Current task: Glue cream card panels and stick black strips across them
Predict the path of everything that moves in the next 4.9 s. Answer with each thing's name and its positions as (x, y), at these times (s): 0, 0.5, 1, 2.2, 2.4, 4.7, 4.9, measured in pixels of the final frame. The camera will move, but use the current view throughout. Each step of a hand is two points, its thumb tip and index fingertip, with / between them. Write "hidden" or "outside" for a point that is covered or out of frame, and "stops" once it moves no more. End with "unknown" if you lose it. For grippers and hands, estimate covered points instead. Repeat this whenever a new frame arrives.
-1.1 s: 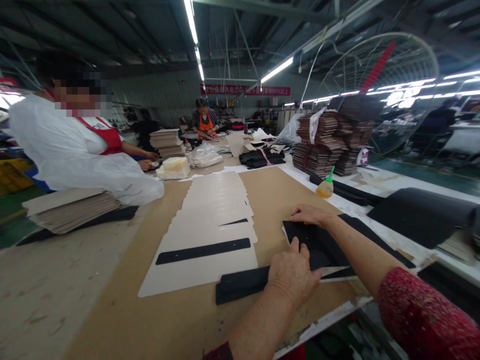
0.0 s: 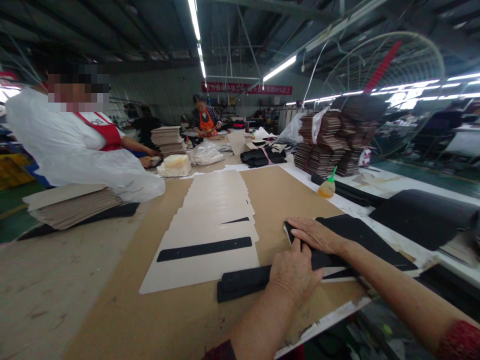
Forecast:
bundle of black strips: (253, 280) (263, 277) outside outside outside hidden hidden
black strip: hidden hidden hidden hidden hidden outside (243, 356)
left hand: (323, 271)/(308, 246) (324, 274)/(309, 257) outside outside unknown
right hand: (295, 229)/(289, 223) (309, 238)/(299, 230) (265, 252)/(263, 237) outside outside (234, 335)/(244, 350) (210, 330)/(230, 313)

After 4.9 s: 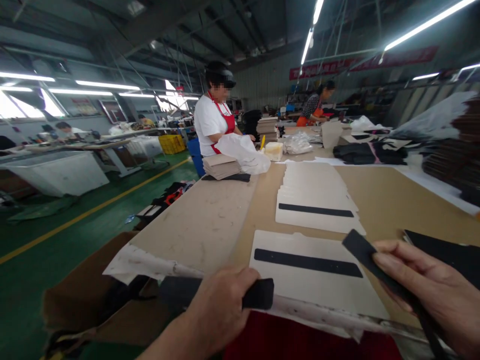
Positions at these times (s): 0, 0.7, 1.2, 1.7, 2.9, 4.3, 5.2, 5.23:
bundle of black strips: (195, 292) (218, 262) (218, 264) (218, 264) (218, 263) (218, 262) (214, 258) (214, 258)
black strip: (394, 283) (280, 236) (271, 238) (272, 239) (270, 238) (270, 238) (298, 243) (298, 243)
left hand: (244, 300)/(259, 290) (255, 264)/(262, 254) (256, 266)/(261, 256) (258, 268)/(260, 254) (258, 267)/(261, 254) (258, 265)/(262, 254) (253, 259)/(260, 254) (253, 259)/(260, 254)
right hand: (369, 255)/(367, 259) (269, 230)/(271, 234) (267, 234)/(268, 235) (268, 235)/(268, 235) (268, 234)/(268, 238) (267, 234)/(265, 238) (347, 248)/(350, 246) (347, 248)/(351, 246)

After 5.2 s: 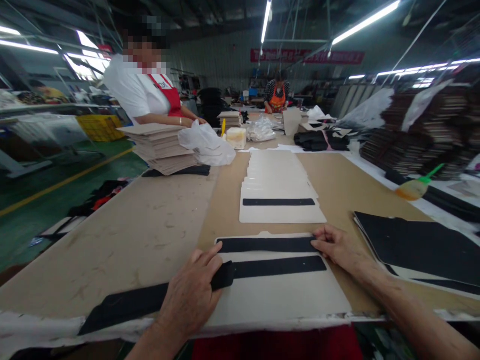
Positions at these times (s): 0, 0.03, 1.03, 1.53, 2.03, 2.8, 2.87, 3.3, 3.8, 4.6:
bundle of black strips: (152, 299) (153, 298) (151, 300) (179, 270) (140, 306) (203, 273) (204, 273) (205, 261) (190, 252) outside
cream card panel: (275, 281) (275, 281) (275, 281) (275, 281) (270, 285) (412, 246) (424, 247) (430, 250) (440, 268) (440, 268)
cream card panel: (281, 209) (281, 209) (281, 209) (281, 209) (281, 209) (281, 209) (281, 209) (281, 209) (283, 212) (279, 283)
black strip: (266, 244) (267, 244) (266, 240) (261, 237) (392, 222) stops
left hand: (214, 281)/(223, 270) (214, 281)/(223, 271) (215, 274)/(224, 259) (234, 264)/(243, 245) (208, 287)/(221, 260) (207, 273)/(214, 255) (207, 273)/(214, 255) (215, 257)/(220, 247) (241, 227)/(245, 221) outside
right hand: (313, 242)/(316, 239) (313, 242)/(316, 239) (314, 237)/(310, 240) (302, 254)/(277, 239) (339, 277)/(319, 252) outside/(474, 221) outside (462, 231)/(460, 221) (312, 226)/(315, 224) outside/(288, 359)

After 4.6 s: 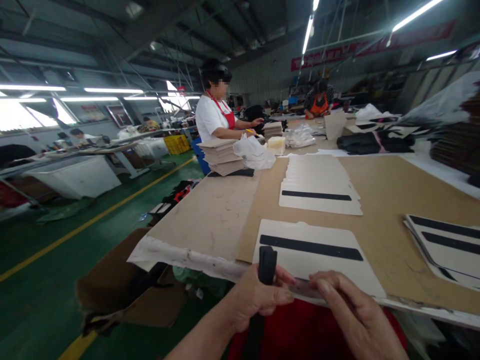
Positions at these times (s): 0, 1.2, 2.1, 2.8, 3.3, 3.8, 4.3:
bundle of black strips: (266, 270) (263, 285) (227, 254) (228, 254) (225, 253) stops
black strip: hidden (377, 257) (289, 228) (300, 229) (304, 230) (301, 229) (301, 228)
left hand: (296, 301)/(292, 284) (278, 288)/(270, 296) (267, 253)/(269, 240) (268, 253)/(270, 240) (264, 251)/(269, 240) stops
right hand: (321, 285)/(312, 286) (363, 234)/(358, 238) (279, 224)/(278, 227) (284, 225)/(282, 222) (342, 233)/(344, 231) (344, 231)/(348, 231) (345, 230)/(347, 230)

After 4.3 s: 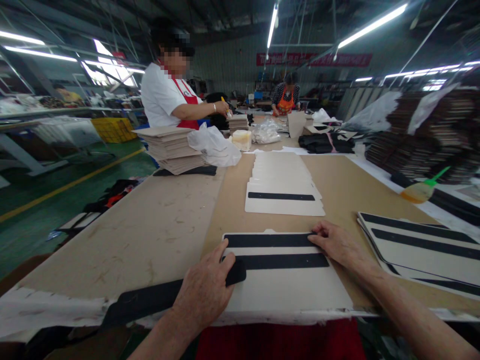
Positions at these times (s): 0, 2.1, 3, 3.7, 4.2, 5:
bundle of black strips: (167, 295) (200, 252) (253, 205) (219, 323) (267, 336) (243, 359)
cream card panel: (279, 276) (475, 254) (395, 245) stops
cream card panel: (283, 202) (283, 202) (282, 203) (281, 275) stops
left hand: (224, 280)/(233, 258) (211, 247)/(217, 243) (257, 213)/(250, 209) outside/(247, 328) outside/(301, 341) (265, 358)/outside
right hand: (312, 237)/(314, 236) (464, 249)/(464, 242) (307, 217)/(310, 219) (341, 337)/(323, 321) (288, 339)/(275, 298) (345, 266)/(333, 263)

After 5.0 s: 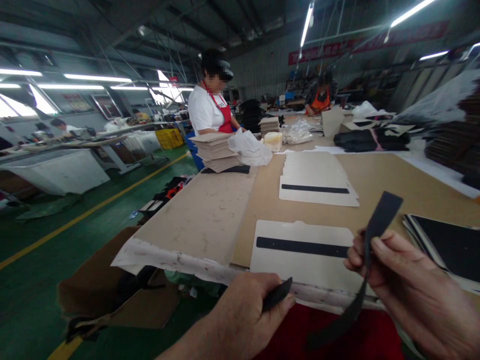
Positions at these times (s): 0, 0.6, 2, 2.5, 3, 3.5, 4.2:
bundle of black strips: (276, 295) (220, 254) (220, 252) (218, 250) (218, 249) (220, 247) (220, 237)
black strip: (367, 262) (288, 224) (304, 230) stops
left hand: (293, 296)/(281, 314) (263, 250)/(266, 240) (259, 251)/(264, 242) (255, 250)/(263, 241) (255, 250)/(263, 241) (258, 246)/(263, 239) (259, 241)/(268, 228)
right hand: (366, 239)/(356, 240) (281, 220)/(279, 223) (339, 230)/(338, 228) (344, 232)/(347, 230) (345, 232)/(346, 230) (345, 230)/(344, 226) (365, 243)/(342, 233)

